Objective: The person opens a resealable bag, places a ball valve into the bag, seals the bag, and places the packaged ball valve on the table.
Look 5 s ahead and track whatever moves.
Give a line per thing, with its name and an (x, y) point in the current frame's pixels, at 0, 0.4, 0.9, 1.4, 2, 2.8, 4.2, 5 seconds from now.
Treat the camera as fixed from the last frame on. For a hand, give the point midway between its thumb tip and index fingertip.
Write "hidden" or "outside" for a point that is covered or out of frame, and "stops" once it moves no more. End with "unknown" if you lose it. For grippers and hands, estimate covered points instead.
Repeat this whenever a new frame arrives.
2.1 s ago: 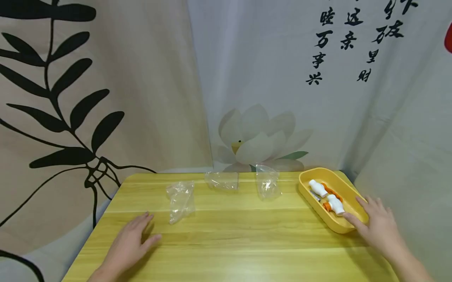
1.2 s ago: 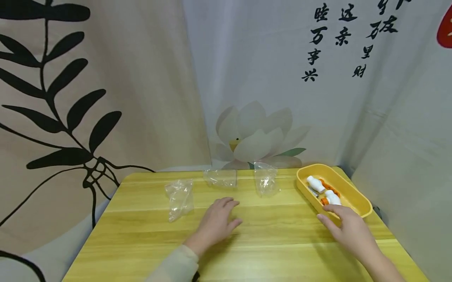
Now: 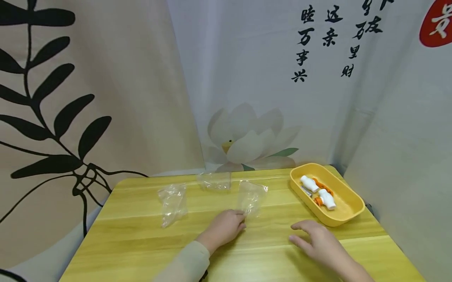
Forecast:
clear resealable plastic bag: (251, 197) (232, 219) (222, 219) (228, 221) (233, 223) (226, 239) (227, 230) (234, 231)
left hand: (241, 221) (214, 234) (199, 239) (203, 238) (206, 240) (224, 242) (221, 236) (225, 226)
right hand: (285, 233) (277, 237) (269, 241) (256, 241) (245, 235) (230, 253) (226, 246) (241, 224)

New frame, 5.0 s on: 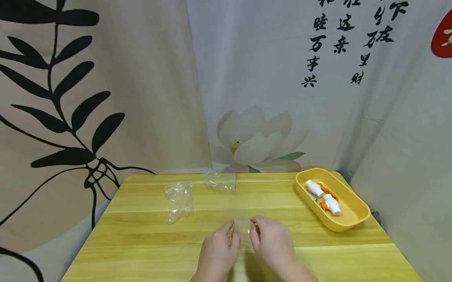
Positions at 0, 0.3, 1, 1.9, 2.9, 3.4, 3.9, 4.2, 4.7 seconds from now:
clear resealable plastic bag: (241, 230) (247, 233) (246, 239) (240, 233) (243, 234) (244, 234) (244, 237) stops
left hand: (232, 224) (240, 237) (233, 249) (231, 235) (230, 254) (231, 250) (230, 250) (229, 250) (228, 247)
right hand: (248, 223) (247, 227) (248, 228) (242, 244) (254, 247) (254, 244) (258, 247) (258, 246) (249, 244)

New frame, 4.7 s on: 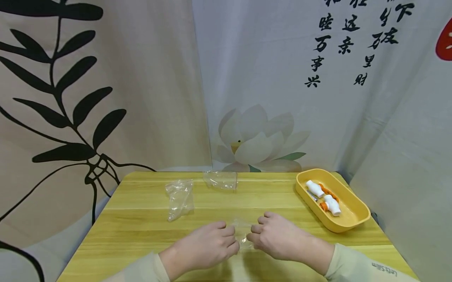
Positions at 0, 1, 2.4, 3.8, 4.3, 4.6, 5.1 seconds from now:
clear resealable plastic bag: (242, 235) (243, 235) (239, 230) (224, 217) stops
left hand: (229, 246) (234, 242) (225, 227) (215, 219) stops
right hand: (250, 243) (248, 240) (248, 233) (324, 208) unknown

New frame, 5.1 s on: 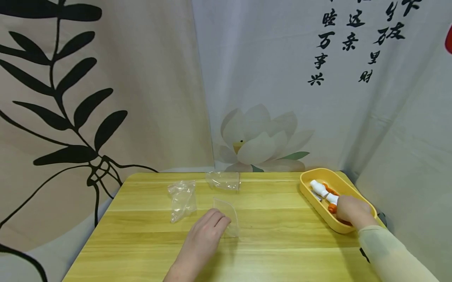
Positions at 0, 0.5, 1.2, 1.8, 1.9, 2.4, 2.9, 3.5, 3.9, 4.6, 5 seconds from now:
clear resealable plastic bag: (227, 219) (228, 219) (228, 221) (228, 220) (228, 220) (228, 220) (229, 218) (234, 219) (238, 221) (244, 224) (245, 225)
white ball valve with orange handle: (334, 202) (336, 200) (338, 200) (337, 201) (338, 202) (337, 190) (290, 190) (250, 205) (250, 207) (249, 215) (247, 217)
left hand: (219, 222) (219, 222) (223, 224) (220, 223) (220, 223) (220, 223) (220, 222) (228, 223) (229, 224) (240, 230) (240, 228)
right hand: (335, 213) (340, 210) (343, 208) (343, 202) (343, 202) (342, 195) (306, 197) (263, 209) (261, 211) (256, 216) (253, 223)

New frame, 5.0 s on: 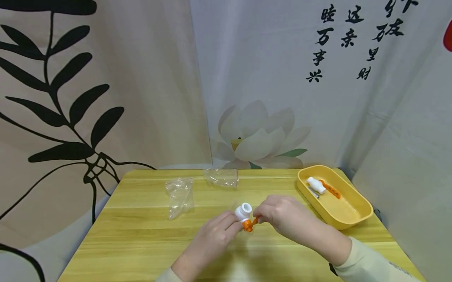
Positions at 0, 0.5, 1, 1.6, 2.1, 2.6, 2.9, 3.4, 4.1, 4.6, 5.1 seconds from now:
clear resealable plastic bag: (242, 222) (244, 223) (246, 227) (245, 229) (246, 229) (247, 228) (247, 228) (246, 226) (246, 228) (243, 232) (243, 232)
white ball valve with orange handle: (244, 215) (246, 221) (247, 225) (246, 227) (246, 228) (247, 230) (247, 231) (246, 229) (246, 232) stops
left hand: (237, 225) (240, 223) (242, 226) (243, 229) (243, 227) (244, 228) (244, 226) (234, 221) (233, 223) (226, 217) (225, 219)
right hand: (251, 220) (247, 226) (248, 231) (248, 228) (245, 227) (246, 231) (247, 227) (255, 223) stops

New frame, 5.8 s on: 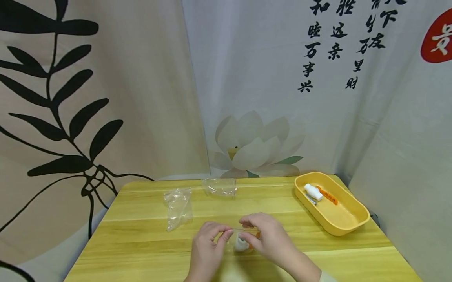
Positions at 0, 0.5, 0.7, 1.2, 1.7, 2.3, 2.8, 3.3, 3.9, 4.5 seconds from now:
clear resealable plastic bag: (239, 241) (238, 244) (238, 244) (237, 244) (237, 244) (237, 245) (237, 246) (236, 247) stops
white ball valve with orange handle: (242, 243) (239, 246) (239, 246) (238, 247) (238, 246) (237, 248) (237, 249) (237, 250) stops

